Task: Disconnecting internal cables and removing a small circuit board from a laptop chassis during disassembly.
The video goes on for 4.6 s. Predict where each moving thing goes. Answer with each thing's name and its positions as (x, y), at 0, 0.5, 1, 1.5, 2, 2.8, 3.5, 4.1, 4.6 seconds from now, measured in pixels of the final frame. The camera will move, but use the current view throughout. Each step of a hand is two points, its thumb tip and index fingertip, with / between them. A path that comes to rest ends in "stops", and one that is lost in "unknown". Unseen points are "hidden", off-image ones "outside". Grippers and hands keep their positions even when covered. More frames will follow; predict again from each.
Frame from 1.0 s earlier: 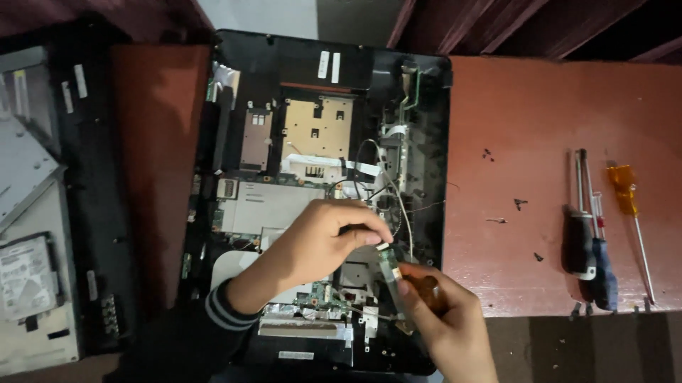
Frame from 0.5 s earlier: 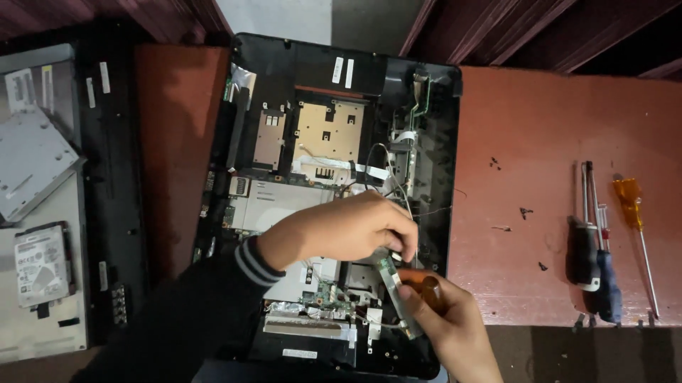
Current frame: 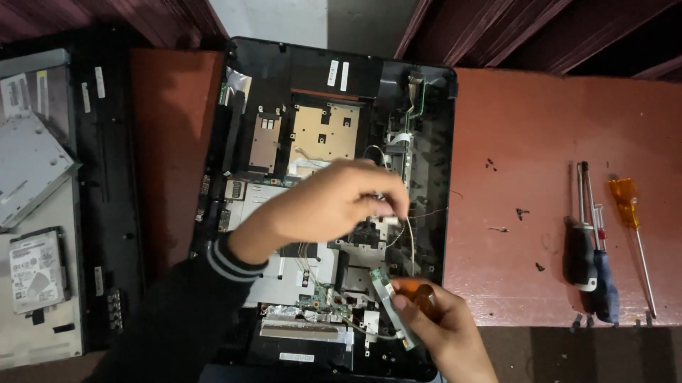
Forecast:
small narrow green circuit board: (392, 309) (392, 311) (385, 314) (389, 316) (394, 317) (386, 304) (364, 304) (359, 304) (352, 302)
orange-handled screwdriver: (422, 300) (423, 303) (415, 303) (414, 295) (420, 289) (429, 280) (418, 269) (400, 262) (402, 267)
left hand: (392, 211)/(401, 218) (388, 231)/(401, 220) (381, 262)/(403, 253) (399, 274)/(381, 259) (390, 280)/(384, 256) (383, 300)/(380, 267) (358, 290)/(360, 264) (355, 293)/(355, 263) (350, 292)/(350, 261)
right hand: (396, 300)/(386, 289) (393, 303)/(383, 292) (388, 303)/(376, 295) (387, 298)/(379, 295) (390, 296)/(387, 285) (401, 286)/(405, 284) (394, 282)/(389, 269) (370, 281)/(356, 244) (363, 277)/(366, 275)

